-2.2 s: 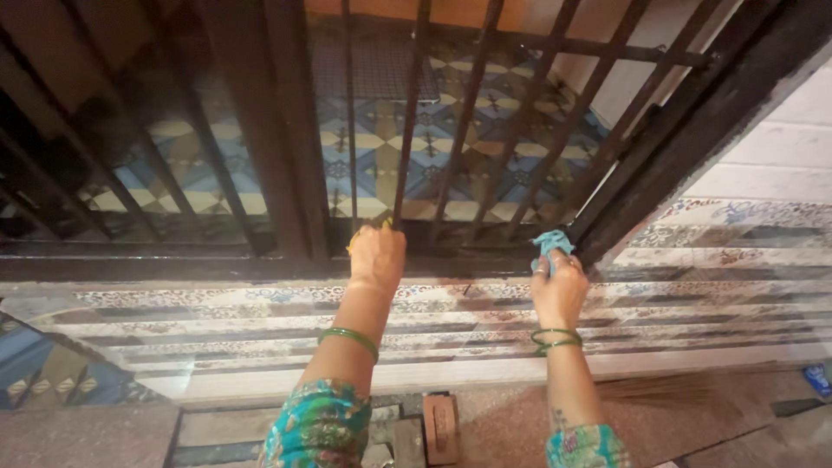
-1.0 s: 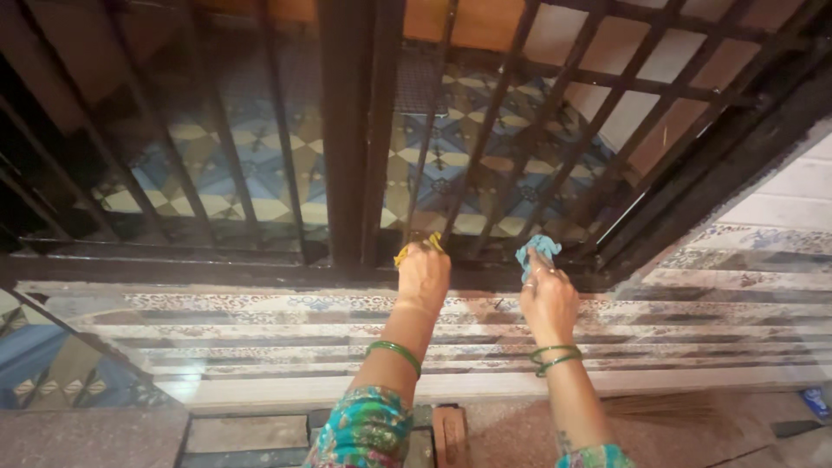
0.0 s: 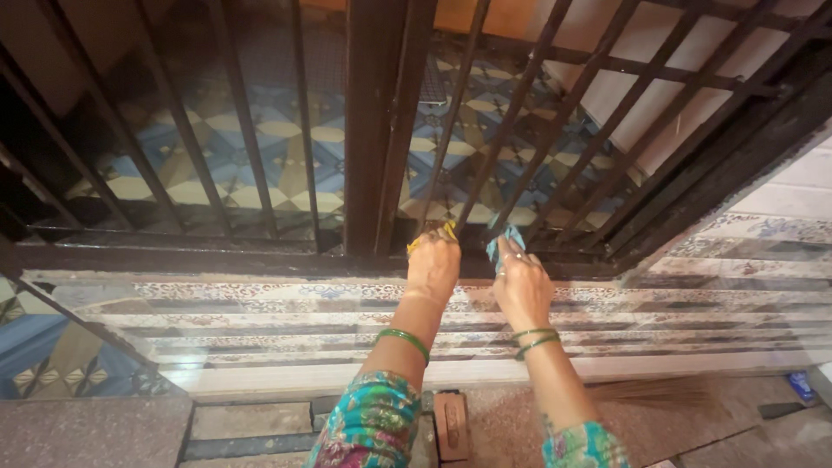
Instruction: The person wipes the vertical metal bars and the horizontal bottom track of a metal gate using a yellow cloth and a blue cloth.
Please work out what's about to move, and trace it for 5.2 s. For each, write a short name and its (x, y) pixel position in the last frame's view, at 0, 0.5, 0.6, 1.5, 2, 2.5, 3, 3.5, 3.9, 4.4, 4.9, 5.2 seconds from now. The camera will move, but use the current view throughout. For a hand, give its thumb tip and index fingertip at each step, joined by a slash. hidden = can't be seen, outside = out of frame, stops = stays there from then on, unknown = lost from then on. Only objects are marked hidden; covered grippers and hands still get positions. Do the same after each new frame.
yellow cloth: (432, 238) (428, 240) (425, 246) (418, 233) (417, 197) (425, 236) (423, 234) (427, 236) (417, 233) (428, 238) stops
light blue cloth: (506, 246) (498, 243) (497, 242) (500, 238) (496, 240) (495, 241) (492, 237) (480, 196) (450, 228) (516, 175) (478, 246) (561, 192)
left hand: (444, 248)/(442, 240) (430, 265)/(433, 235) (428, 268)/(432, 240) (419, 252)/(395, 212) (434, 207)/(413, 195) (424, 252)/(422, 236) (430, 250)/(428, 227) (432, 251)/(429, 222) (434, 254)/(433, 255) (432, 244)/(426, 222) (430, 248)/(426, 231) (430, 250)/(425, 235)
right hand: (507, 268)/(501, 239) (500, 261)/(496, 256) (499, 261)/(494, 255) (499, 259)/(495, 254) (497, 261)/(492, 254) (495, 262)/(491, 256) (489, 259)/(487, 255) (484, 226)/(481, 190) (456, 251)/(442, 223) (522, 214)/(513, 183) (493, 264)/(481, 243) (559, 223)/(560, 197)

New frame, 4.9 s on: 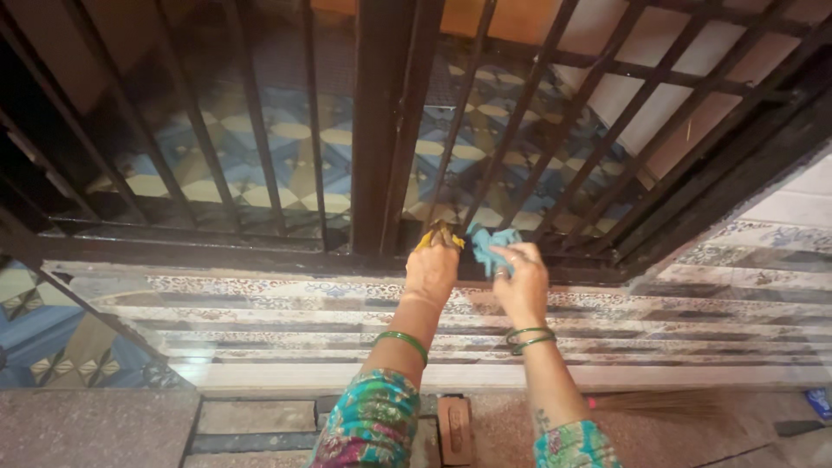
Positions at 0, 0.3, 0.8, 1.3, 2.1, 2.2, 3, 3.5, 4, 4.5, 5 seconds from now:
yellow cloth: (441, 239) (440, 242) (435, 240) (430, 237) (412, 238) (413, 238) (407, 237) (407, 235) (413, 236) (422, 250) (402, 256)
light blue cloth: (493, 248) (577, 196) (526, 249) (596, 205) (605, 225) (598, 236) (618, 249) (590, 270) (511, 264) (476, 260) (442, 256)
left hand: (445, 249)/(442, 232) (445, 251)/(441, 236) (439, 252)/(437, 234) (434, 251)/(433, 232) (421, 249)/(418, 231) (421, 248)/(418, 226) (416, 248)/(413, 228) (417, 247)/(413, 225) (421, 248)/(419, 221) (425, 269)/(430, 237) (404, 270)/(404, 240)
right hand: (507, 267)/(496, 245) (574, 227)/(575, 201) (532, 265)/(524, 247) (582, 220)/(595, 212) (597, 239)/(603, 229) (588, 248)/(595, 238) (616, 261)/(625, 250) (580, 293)/(583, 275) (494, 287)/(500, 274) (423, 283)/(421, 263) (443, 277)/(436, 271)

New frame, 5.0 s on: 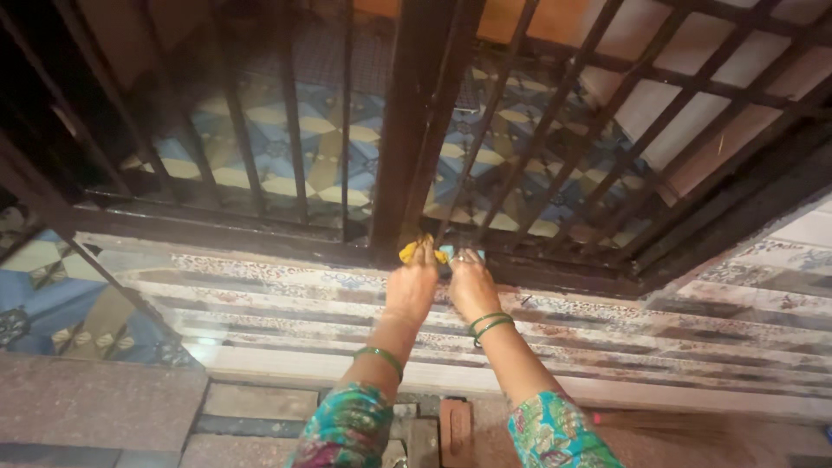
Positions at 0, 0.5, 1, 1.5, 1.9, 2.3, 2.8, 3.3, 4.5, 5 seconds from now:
yellow cloth: (421, 251) (374, 252) (354, 241) (339, 204) (340, 219) (343, 220) (327, 238) (312, 228) (252, 180) (268, 220)
light blue cloth: (460, 254) (453, 257) (461, 260) (468, 267) (469, 260) (469, 261) (468, 265) (461, 268) (310, 217) (296, 227)
left hand: (422, 265)/(424, 235) (371, 270)/(371, 242) (360, 256)/(364, 234) (354, 206)/(345, 190) (361, 227)/(354, 230) (361, 230)/(350, 224) (330, 252)/(330, 226) (307, 237)/(308, 237) (254, 193)/(248, 184) (263, 224)/(262, 224)
right hand: (460, 274)/(453, 268) (455, 270)/(451, 266) (460, 277)/(452, 266) (464, 281)/(458, 269) (465, 276)/(458, 263) (465, 276)/(461, 263) (465, 278)/(459, 263) (453, 286)/(451, 270) (307, 246)/(300, 230) (299, 244)/(291, 221)

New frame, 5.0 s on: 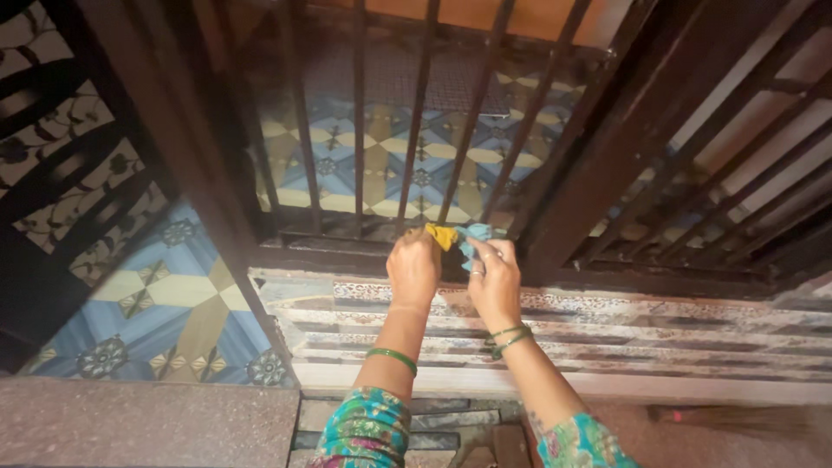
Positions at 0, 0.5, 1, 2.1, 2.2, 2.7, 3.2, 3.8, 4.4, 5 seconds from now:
yellow cloth: (437, 237) (426, 252) (397, 193) (365, 191) (364, 198) (338, 230) (307, 197) (280, 215) (273, 231) (302, 249)
light blue cloth: (474, 243) (443, 194) (437, 228) (430, 242) (428, 241) (420, 239) stops
left hand: (433, 241)/(431, 241) (417, 259)/(417, 237) (399, 206)/(393, 202) (360, 197)/(346, 172) (361, 211)/(346, 183) (331, 242)/(315, 215) (309, 210)/(293, 187) (277, 232)/(259, 203) (266, 238)/(269, 232) (325, 255)/(325, 253)
right hand: (478, 260)/(470, 237) (451, 219)/(436, 191) (436, 258)/(427, 243) (440, 256)/(423, 241) (439, 256)/(422, 242) (431, 257)/(415, 244) stops

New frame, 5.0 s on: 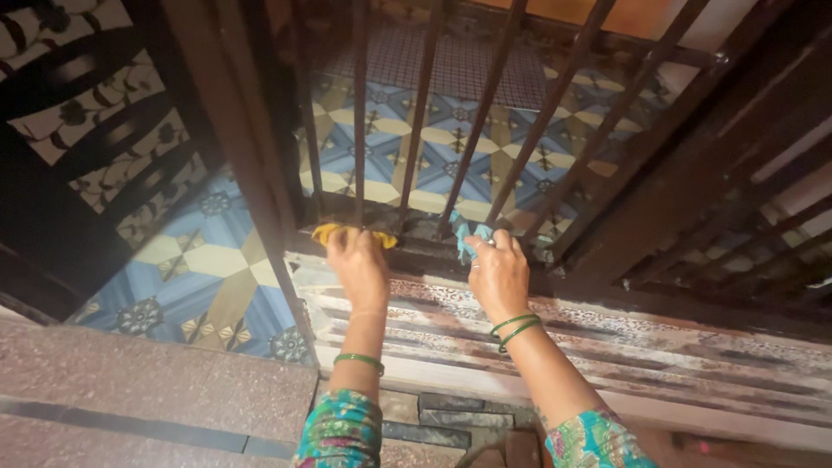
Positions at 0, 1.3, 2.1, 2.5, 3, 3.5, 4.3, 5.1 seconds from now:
yellow cloth: (351, 235) (376, 244) (359, 236) (353, 237) (355, 236) (331, 242) (352, 217) (355, 208)
light blue cloth: (472, 239) (437, 258) (493, 267) (545, 280) (543, 258) (603, 205) (597, 243) (538, 237)
left hand: (373, 243)/(373, 241) (389, 249)/(376, 242) (374, 238)/(369, 243) (368, 240)/(364, 241) (369, 243)/(369, 238) (343, 248)/(337, 237) (348, 224)/(337, 215) (353, 212)/(337, 204)
right hand: (480, 261)/(467, 240) (450, 270)/(438, 250) (507, 278)/(501, 254) (553, 305)/(555, 272) (545, 280)/(554, 249) (590, 226)/(605, 207) (585, 255)/(604, 240) (528, 245)/(542, 231)

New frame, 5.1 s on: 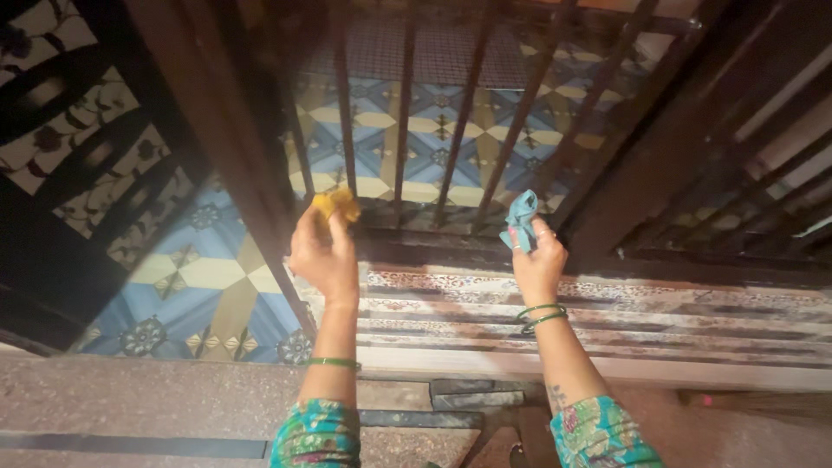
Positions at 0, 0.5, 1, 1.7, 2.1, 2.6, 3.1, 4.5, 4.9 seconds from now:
yellow cloth: (335, 205) (355, 204) (357, 211) (399, 195) (405, 217) (404, 218) (398, 223) (370, 226) (348, 206)
light blue cloth: (521, 220) (513, 234) (491, 203) (477, 245) (458, 225) (440, 226) (435, 260) (492, 250) (533, 220)
left hand: (334, 210)/(318, 203) (357, 209)/(352, 208) (354, 214)/(351, 214) (401, 201)/(394, 199) (406, 221)/(400, 215) (405, 224)/(400, 217) (387, 234)/(388, 207) (365, 238)/(358, 234) (343, 220)/(344, 206)
right hand: (512, 229)/(526, 214) (510, 243)/(526, 223) (483, 213)/(499, 194) (473, 245)/(485, 223) (461, 243)/(462, 206) (440, 231)/(450, 210) (456, 247)/(449, 227) (517, 260)/(506, 238) (533, 234)/(530, 225)

